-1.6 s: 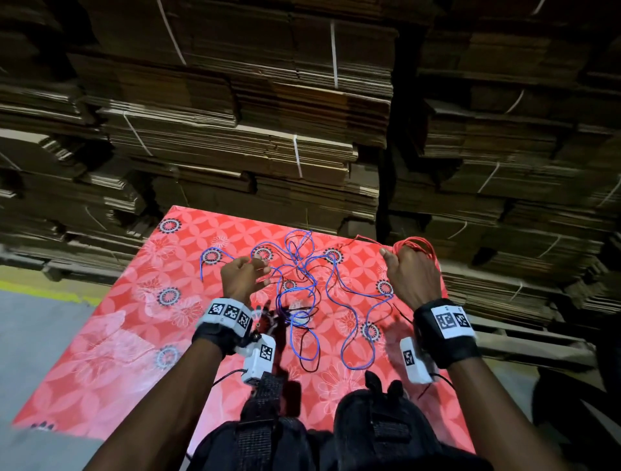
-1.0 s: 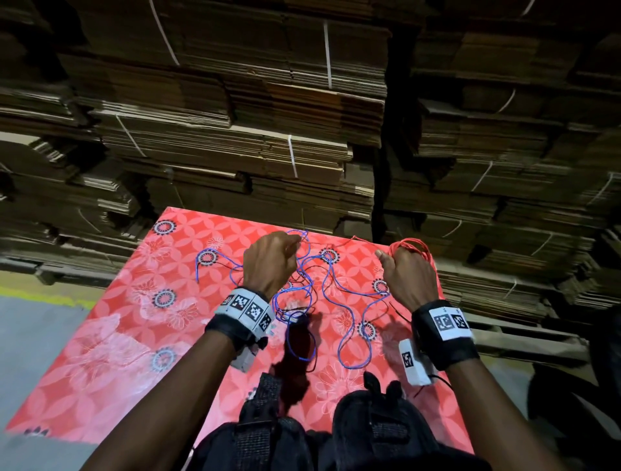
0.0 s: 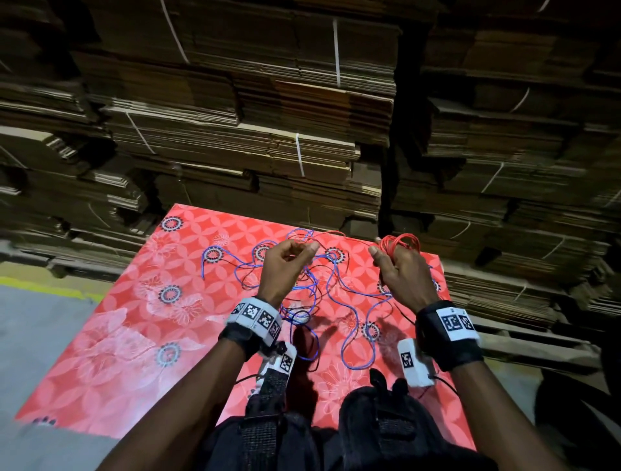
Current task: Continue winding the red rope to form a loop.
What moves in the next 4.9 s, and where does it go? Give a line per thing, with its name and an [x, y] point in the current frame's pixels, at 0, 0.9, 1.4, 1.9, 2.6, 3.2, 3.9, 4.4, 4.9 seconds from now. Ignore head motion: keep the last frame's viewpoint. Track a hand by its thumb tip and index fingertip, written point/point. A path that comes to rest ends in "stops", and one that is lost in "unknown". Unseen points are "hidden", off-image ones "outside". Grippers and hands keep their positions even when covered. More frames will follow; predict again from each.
red rope: [399, 243] [398, 246] [383, 260] [410, 245] [409, 244] [397, 249] [381, 249] [419, 216] [383, 251]
left hand: [317, 245]/[312, 253] [284, 238]/[288, 233] [303, 222]/[299, 227] [262, 212]/[259, 225] [307, 267]/[304, 252] [338, 236]/[341, 236] [352, 253]/[356, 254] [358, 289]/[352, 308] [334, 234]/[320, 238]
right hand: [373, 246]/[385, 270] [371, 252]/[387, 271] [358, 275]/[374, 283] [382, 255]/[398, 274] [379, 251]/[395, 271] [372, 251]/[376, 274] [386, 233]/[379, 225] [384, 219]/[393, 201] [358, 264]/[368, 282]

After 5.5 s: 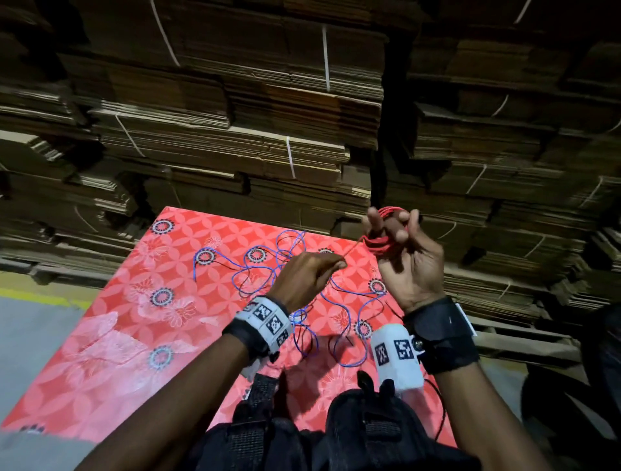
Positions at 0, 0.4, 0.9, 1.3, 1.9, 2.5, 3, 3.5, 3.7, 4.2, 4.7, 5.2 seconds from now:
red rope: [384, 237] [395, 223] [372, 252] [393, 268] [400, 230] [387, 258] [376, 264] [385, 250] [378, 256] [368, 260] [348, 266] [341, 260]
left hand: [345, 262]/[341, 269] [355, 275]/[347, 285] [334, 262]/[325, 261] [299, 254]/[295, 257] [358, 278]/[347, 291] [337, 261]/[329, 263] [339, 254]/[337, 255] [366, 263]/[375, 247] [355, 267]/[373, 263] [354, 261]/[368, 263] [338, 256]/[346, 261] [329, 249]/[342, 252]
right hand: [407, 213]/[398, 219] [374, 225]/[365, 224] [343, 269]/[356, 279] [383, 265]/[381, 281] [415, 216]/[414, 208] [361, 268]/[376, 284] [394, 250]/[383, 268] [410, 230]/[411, 253] [396, 238]/[405, 261] [382, 237]/[383, 258] [354, 237]/[346, 258] [347, 249]/[342, 245]

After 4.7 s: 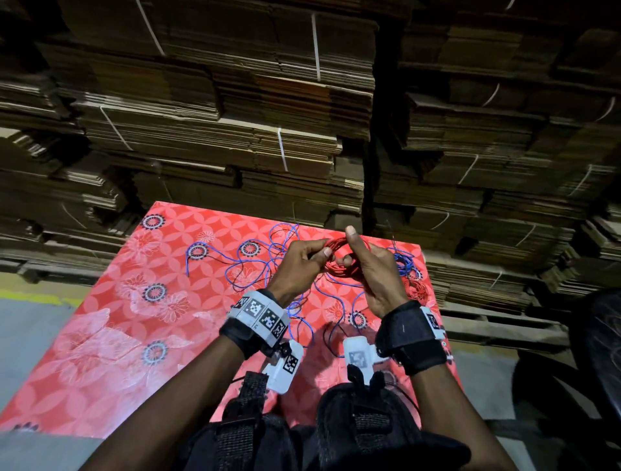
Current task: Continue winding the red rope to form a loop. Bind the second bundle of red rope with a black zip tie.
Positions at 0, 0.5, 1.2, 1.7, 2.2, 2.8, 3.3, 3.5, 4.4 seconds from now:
red rope: [342, 257] [335, 251] [334, 271] [353, 312] [375, 330] [383, 334] [375, 310] [366, 297] [353, 287]
black zip tie: hidden hidden hidden hidden [430, 336] [426, 337] [407, 298] [401, 284] [358, 278]
left hand: [332, 248]/[340, 252] [323, 240]/[336, 244] [325, 260]/[325, 273] [344, 300]/[346, 308] [366, 321]/[365, 330] [374, 328]/[375, 337] [360, 303]/[372, 305] [353, 287]/[363, 291] [338, 278]/[344, 287]
right hand: [347, 228]/[340, 249] [340, 241]/[335, 236] [341, 265]/[339, 259] [368, 334]/[371, 328] [432, 353]/[428, 355] [436, 340]/[433, 340] [430, 289]/[435, 287] [423, 281]/[427, 277] [369, 270]/[364, 262]

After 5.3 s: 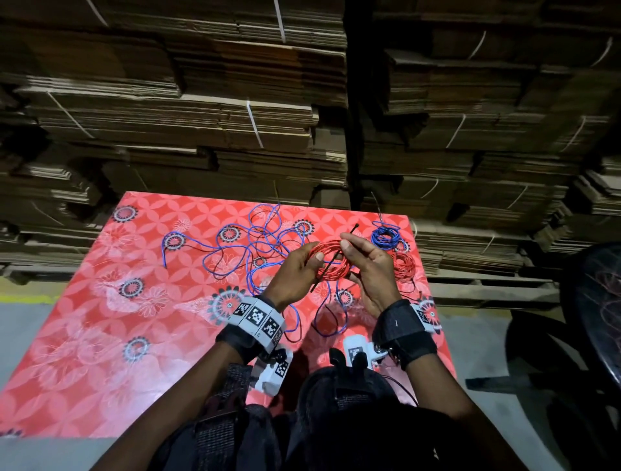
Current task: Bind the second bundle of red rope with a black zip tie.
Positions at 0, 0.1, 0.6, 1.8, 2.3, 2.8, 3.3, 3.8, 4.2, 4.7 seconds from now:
red rope: [332, 260] [334, 259] [340, 269] [328, 263] [323, 270] [322, 262] [323, 259] [320, 254] [318, 260] [315, 260]
black zip tie: [340, 248] [340, 248] [336, 260] [339, 228] [338, 227] [339, 225] [332, 219] [339, 223] [329, 221] [320, 228]
left hand: [326, 251]/[333, 252] [330, 248]/[329, 240] [336, 252]/[337, 233] [314, 251]/[324, 237] [329, 234]/[337, 250] [317, 227]/[333, 228] [319, 226]/[322, 224] [306, 224]/[308, 228] [307, 224]/[311, 225] [312, 226]/[316, 221]
right hand: [341, 244]/[340, 236] [343, 244]/[343, 235] [345, 247]/[344, 238] [325, 250]/[331, 235] [324, 253]/[327, 236] [326, 241]/[327, 229] [321, 231]/[328, 229] [339, 220]/[341, 217] [330, 224]/[327, 214] [323, 233]/[320, 234]

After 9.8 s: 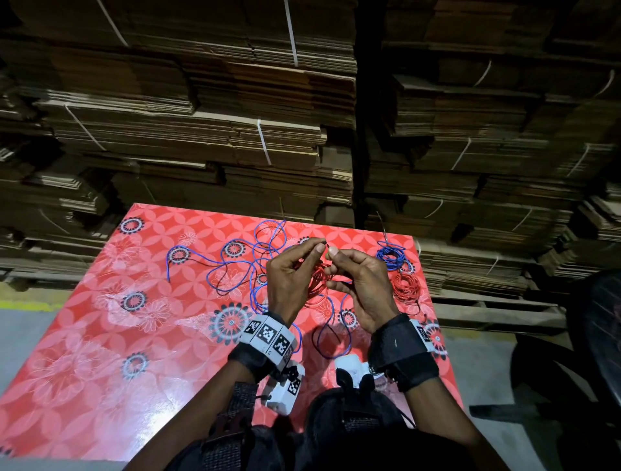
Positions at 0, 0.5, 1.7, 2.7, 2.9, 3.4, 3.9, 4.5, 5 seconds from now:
red rope: [316, 281] [318, 282] [323, 284] [324, 293] [325, 296] [330, 302] [332, 299] stops
black zip tie: [327, 245] [329, 247] [336, 258] [339, 272] [342, 270] [352, 255] [359, 251] [342, 252] [355, 239]
left hand: [320, 248]/[324, 239] [322, 250]/[326, 240] [329, 258]/[333, 250] [332, 267]/[335, 261] [335, 272]/[338, 266] [331, 273]/[337, 274] [339, 285]/[342, 275] [335, 275]/[337, 266] [340, 271]/[341, 268]
right hand: [331, 250]/[327, 256] [331, 251]/[326, 255] [341, 261]/[336, 262] [339, 263]/[335, 257] [345, 261]/[343, 254] [364, 233]/[364, 229] [377, 223]/[376, 218] [339, 253]/[345, 247] [343, 252]/[348, 253]

